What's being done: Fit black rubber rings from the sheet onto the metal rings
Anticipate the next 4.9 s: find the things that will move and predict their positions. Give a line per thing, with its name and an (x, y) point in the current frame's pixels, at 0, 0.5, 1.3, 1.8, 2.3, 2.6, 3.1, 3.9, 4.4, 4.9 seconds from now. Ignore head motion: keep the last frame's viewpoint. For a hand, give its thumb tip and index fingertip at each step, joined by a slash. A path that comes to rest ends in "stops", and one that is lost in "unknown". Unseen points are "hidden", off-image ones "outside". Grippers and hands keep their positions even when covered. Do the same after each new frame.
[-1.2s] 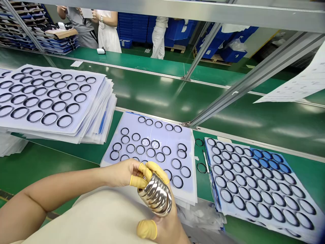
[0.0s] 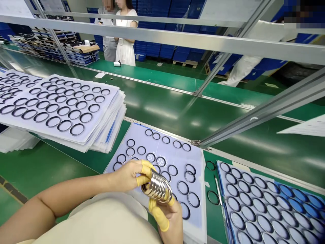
stack of shiny metal rings: (157, 188) (150, 156) (154, 145) (170, 153) (190, 161) hidden hidden hidden hidden hidden
stack of shiny metal rings: hidden hidden hidden hidden hidden hidden hidden hidden (189, 148) (176, 140)
left hand: (151, 178)/(151, 185) (140, 150)/(142, 147) (139, 141)/(142, 141) (150, 149)/(151, 149) (159, 154)/(158, 154) (156, 152)/(157, 151) (159, 155)/(161, 155) (147, 135)/(148, 133) (155, 138)/(154, 138) (158, 134)/(158, 134)
right hand: (151, 207)/(148, 196) (152, 157)/(150, 157) (153, 147)/(152, 146) (168, 155)/(167, 153) (184, 161)/(185, 160) (194, 166)/(194, 166) (179, 162)/(178, 162) (186, 149)/(188, 151) (184, 149)/(186, 149) (173, 143)/(173, 143)

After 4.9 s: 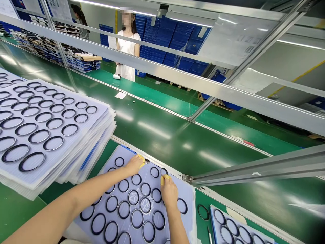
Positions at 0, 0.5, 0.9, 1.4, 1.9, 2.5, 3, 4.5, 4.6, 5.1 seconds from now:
stack of shiny metal rings: (165, 174) (160, 173) (134, 216) outside outside outside outside outside outside outside
left hand: (145, 165)/(145, 164) (140, 173)/(138, 176) (140, 209)/(140, 201) (123, 243)/(131, 221) outside unknown
right hand: (161, 178)/(161, 178) (160, 172)/(157, 175) (140, 225)/(137, 225) outside outside unknown

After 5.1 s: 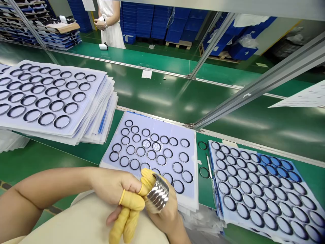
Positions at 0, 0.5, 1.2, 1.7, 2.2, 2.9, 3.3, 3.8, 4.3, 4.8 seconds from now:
stack of shiny metal rings: (158, 193) (156, 192) (150, 188) (151, 196) (155, 200) (157, 199) (161, 209) (155, 210) (150, 209) (148, 204)
left hand: (151, 208)/(136, 217) (147, 182)/(153, 213) (152, 194)/(147, 202) (148, 202)/(146, 207) (139, 187)/(147, 205) (147, 230)/(134, 227) (150, 210)/(150, 226) (154, 204)/(150, 222) (150, 204)/(144, 210) (144, 189)/(150, 205)
right hand: (146, 195)/(138, 194) (141, 236)/(151, 175) (154, 216)/(150, 198) (157, 227)/(148, 211) (146, 240)/(131, 218) (143, 200)/(139, 209) outside/(150, 183) outside/(145, 186) (133, 234)/(140, 193) (142, 227)/(133, 212)

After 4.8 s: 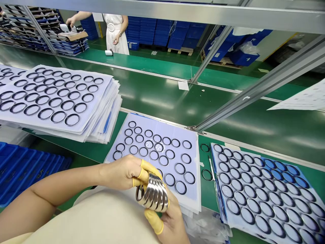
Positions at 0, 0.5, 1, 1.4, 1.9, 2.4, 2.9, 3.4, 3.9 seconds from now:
stack of shiny metal rings: (153, 193) (158, 190) (161, 188) (165, 188) (164, 185) (162, 182) (156, 161) (155, 130) (164, 126)
left hand: (148, 180)/(154, 194) (145, 179)/(146, 186) (152, 207)/(148, 215) (158, 206)/(159, 213) (162, 180)/(160, 185) (162, 179)/(155, 183) (149, 157)/(152, 164) (136, 125)/(137, 122) unknown
right hand: (147, 213)/(139, 199) (152, 217)/(136, 200) (169, 222)/(141, 190) (172, 230)/(152, 174) (164, 220)/(156, 174) (158, 203)/(156, 170) (152, 168)/(148, 163) (154, 130)/(154, 131) (162, 124)/(163, 124)

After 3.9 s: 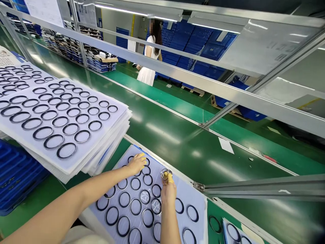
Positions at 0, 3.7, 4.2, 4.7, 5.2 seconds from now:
white sheet with dark rings: (150, 207) (89, 141) (52, 112) (68, 112) (68, 112)

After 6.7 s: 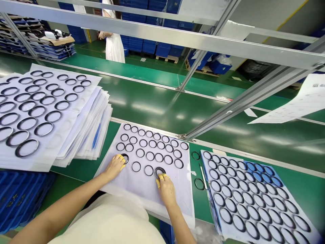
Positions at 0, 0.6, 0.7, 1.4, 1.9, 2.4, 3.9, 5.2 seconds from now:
stack of shiny metal rings: (160, 173) (157, 170) (156, 174) (138, 189) (137, 188) (146, 205) (150, 239) (153, 218)
left hand: (125, 163)/(125, 164) (135, 165)/(136, 171) (139, 167)/(137, 174) (143, 182)/(140, 176) (135, 179)/(136, 173) (136, 220)/(146, 187) outside/(148, 202) (132, 216)/(142, 243)
right hand: (159, 177)/(158, 177) (159, 173)/(156, 174) (158, 175)/(155, 175) (139, 195)/(138, 193) (136, 194)/(136, 195) (137, 222)/(127, 222) (133, 239)/(128, 243) (155, 226)/(141, 237)

